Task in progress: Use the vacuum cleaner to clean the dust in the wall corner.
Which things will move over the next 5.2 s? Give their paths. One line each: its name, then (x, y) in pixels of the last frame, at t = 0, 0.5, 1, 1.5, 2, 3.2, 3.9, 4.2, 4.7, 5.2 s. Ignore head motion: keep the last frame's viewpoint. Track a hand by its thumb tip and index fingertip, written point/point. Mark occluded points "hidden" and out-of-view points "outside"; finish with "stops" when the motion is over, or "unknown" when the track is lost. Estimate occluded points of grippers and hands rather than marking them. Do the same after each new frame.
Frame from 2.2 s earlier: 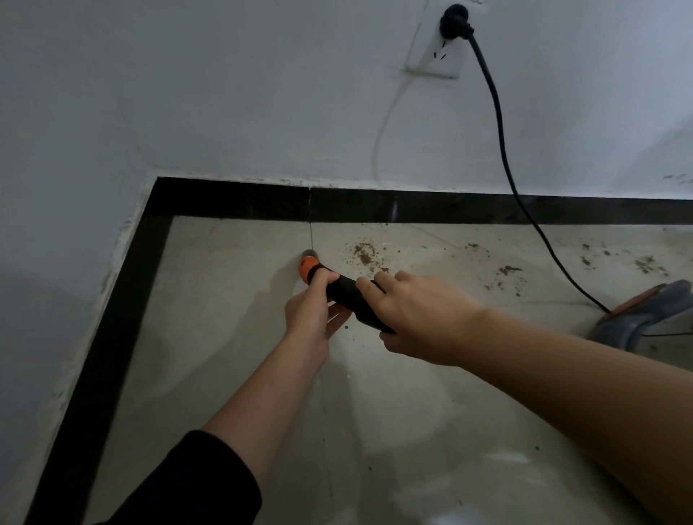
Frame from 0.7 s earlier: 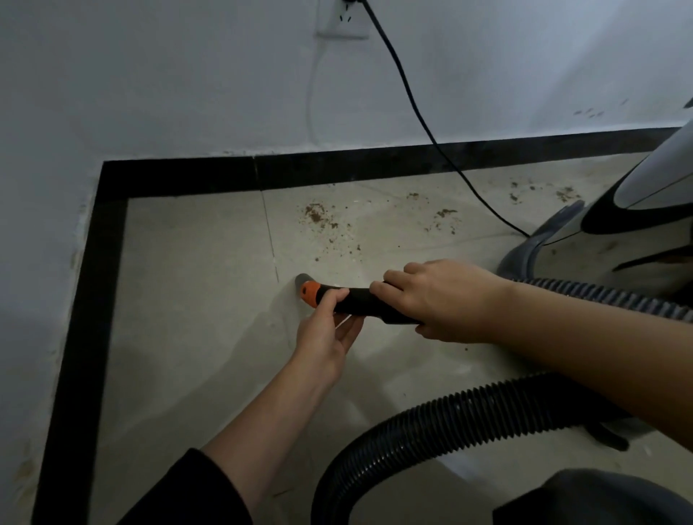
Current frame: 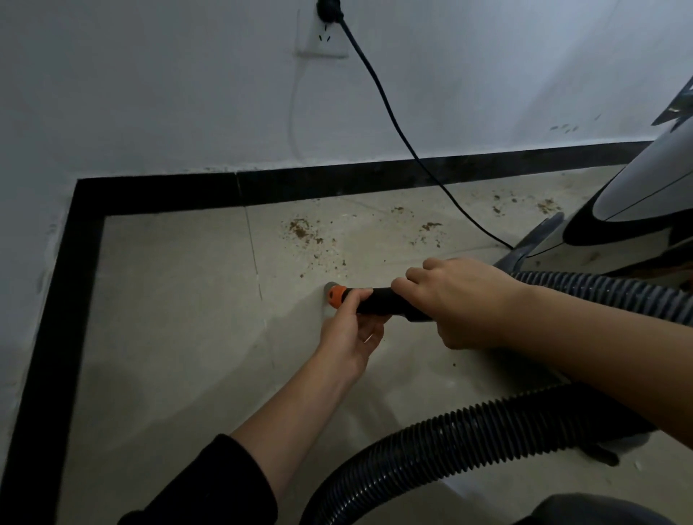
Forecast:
vacuum hose with black and orange nozzle handle: (377, 301) (387, 291) (377, 277) (365, 281) (344, 287) (302, 287) (332, 286) (342, 281) (358, 272) (365, 263)
left hand: (373, 292)/(378, 295) (385, 282)/(391, 286) (375, 270)/(378, 269) (362, 273)/(370, 277) (339, 278)/(349, 284) (298, 278)/(305, 282) (326, 277)/(334, 282) (337, 272)/(341, 276) (353, 262)/(359, 267) (360, 255)/(364, 260)
right hand: (422, 309)/(388, 286) (430, 299)/(397, 274) (415, 284)/(386, 261) (402, 288)/(370, 264) (383, 294)/(350, 273) (342, 293)/(309, 268) (371, 290)/(335, 264) (382, 286)/(348, 259) (396, 276)/(363, 249) (404, 271)/(371, 244)

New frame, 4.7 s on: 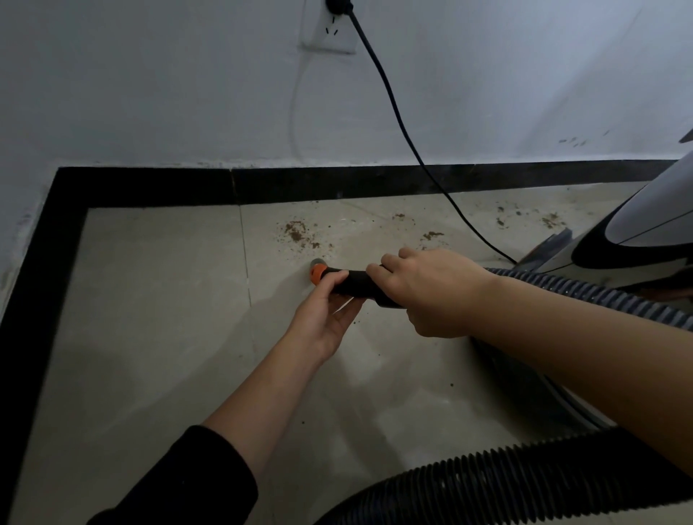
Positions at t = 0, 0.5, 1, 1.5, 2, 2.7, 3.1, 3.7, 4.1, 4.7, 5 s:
vacuum hose with black and orange nozzle handle: (355, 284) (363, 275) (362, 269) (344, 272) (308, 278) (303, 273) (328, 268) (352, 260) (349, 253) (317, 254) (306, 254)
left hand: (350, 273)/(356, 278) (358, 265)/(362, 270) (358, 259)/(363, 263) (339, 263)/(345, 267) (301, 268)/(305, 270) (299, 263)/(301, 264) (324, 259)/(323, 257) (347, 252)/(344, 251) (342, 244)/(343, 248) (309, 245)/(312, 248) (297, 244)/(300, 248)
right hand: (396, 291)/(362, 260) (405, 286)/(371, 254) (398, 280)/(367, 249) (382, 284)/(347, 252) (347, 288)/(310, 256) (343, 286)/(309, 251) (367, 282)/(337, 249) (389, 273)/(360, 241) (383, 265)/(352, 234) (352, 266)/(319, 233) (340, 266)/(309, 234)

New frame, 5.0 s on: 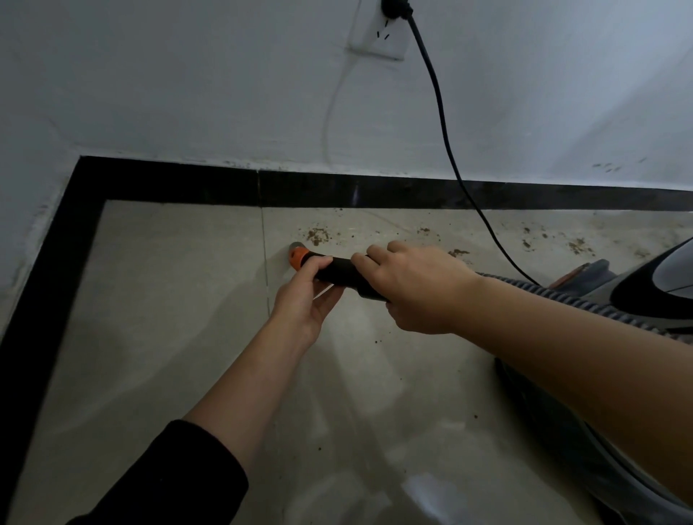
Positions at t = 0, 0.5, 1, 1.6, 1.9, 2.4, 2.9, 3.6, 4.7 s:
vacuum hose with black and orange nozzle handle: (340, 271) (355, 267) (383, 268) (394, 265) (376, 265) (351, 262) (325, 257) (360, 256) (354, 250)
left hand: (330, 258)/(331, 261) (347, 254)/(345, 258) (375, 256)/(373, 260) (385, 252)/(383, 255) (369, 252)/(367, 255) (342, 249)/(341, 251) (316, 246)/(316, 246) (352, 242)/(349, 246) (347, 237)/(344, 242)
right hand: (379, 288)/(348, 250) (392, 284)/(363, 246) (421, 287)/(394, 252) (430, 282)/(403, 247) (413, 281)/(387, 244) (387, 279)/(360, 241) (363, 274)/(334, 235) (393, 275)/(371, 240) (386, 267)/(365, 234)

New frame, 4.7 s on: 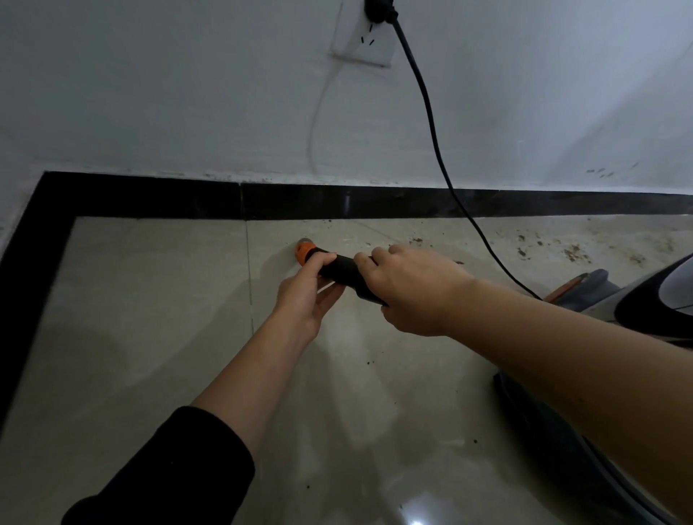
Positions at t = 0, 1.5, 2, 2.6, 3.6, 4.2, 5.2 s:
vacuum hose with black and orange nozzle handle: (342, 270) (293, 250) (286, 245) (310, 245) (358, 244) (377, 240) (391, 279)
left hand: (334, 255)/(332, 259) (285, 238)/(287, 240) (279, 232)/(281, 235) (305, 232)/(306, 236) (353, 233)/(351, 236) (372, 230)/(369, 232) (385, 266)/(382, 268)
right hand: (376, 289)/(353, 253) (324, 266)/(299, 227) (315, 262)/(291, 223) (341, 266)/(319, 228) (385, 261)/(365, 231) (403, 257)/(384, 225) (424, 296)/(404, 263)

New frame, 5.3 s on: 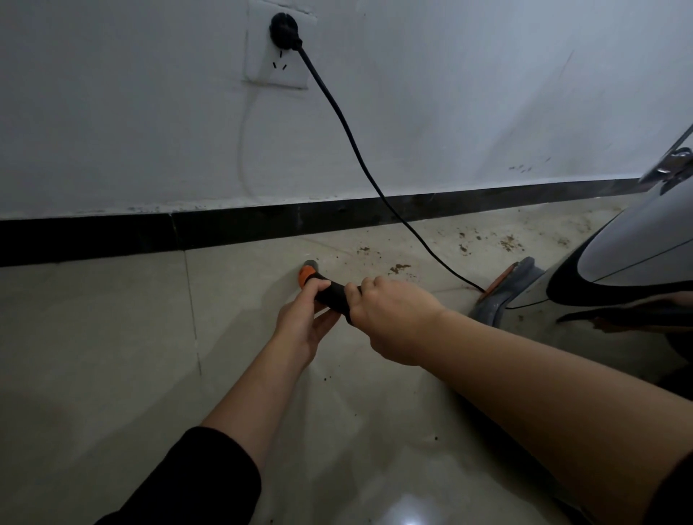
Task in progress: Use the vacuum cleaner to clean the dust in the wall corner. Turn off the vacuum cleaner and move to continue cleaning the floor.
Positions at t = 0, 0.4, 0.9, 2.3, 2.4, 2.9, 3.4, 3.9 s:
vacuum hose with black and orange nozzle handle: (335, 296) (347, 313) (371, 338) (390, 287) (408, 271) (463, 203) (558, 48) (639, 33)
gray canister vacuum cleaner: (626, 298) (626, 298) (626, 298) (626, 298) (626, 298) outside outside hidden
left hand: (330, 283)/(327, 286) (342, 301)/(343, 303) (366, 325)/(365, 324) (386, 276)/(386, 285) (393, 260)/(382, 275) (477, 143)/(420, 197) outside/(508, 52) outside/(597, 50)
right hand: (367, 312)/(344, 279) (382, 333)/(357, 296) (413, 355)/(387, 322) (442, 303)/(414, 278) (464, 274)/(447, 259) outside outside outside

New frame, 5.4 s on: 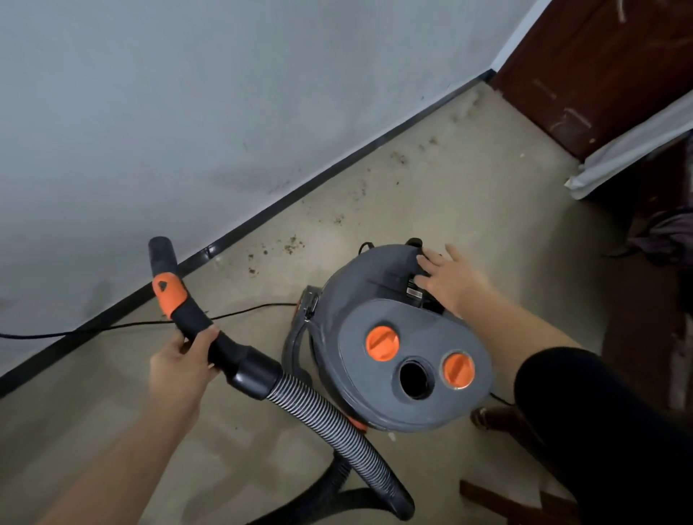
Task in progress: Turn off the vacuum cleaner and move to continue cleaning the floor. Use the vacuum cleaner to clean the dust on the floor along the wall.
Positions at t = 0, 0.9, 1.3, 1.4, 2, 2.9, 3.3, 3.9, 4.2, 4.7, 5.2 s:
vacuum hose with black and orange nozzle handle: (208, 338) (70, 409) (68, 384) (88, 369) (249, 309) (293, 305) (193, 326) (156, 337) (185, 334) (193, 369) (197, 371)
gray canister vacuum cleaner: (395, 338) (342, 444) (365, 409) (377, 396) (420, 378) (504, 370) (486, 368) stops
left hand: (214, 328)/(212, 327) (87, 401)/(89, 390) (84, 372)/(85, 369) (103, 360)/(100, 362) (259, 303)/(258, 302) (304, 304)/(299, 300) (208, 321)/(204, 321) (174, 334)/(174, 337) (196, 327)/(198, 336) (203, 362)/(206, 368) (202, 363)/(206, 368)
right hand: (434, 290)/(415, 273) (404, 400)/(382, 386) (436, 391)/(416, 362) (455, 383)/(429, 352) (497, 364)/(488, 342) (571, 356)/(566, 324) (265, 369)/(262, 339) (197, 362)/(197, 340) (210, 355)/(212, 335) (216, 384)/(216, 363) (216, 382)/(213, 362)

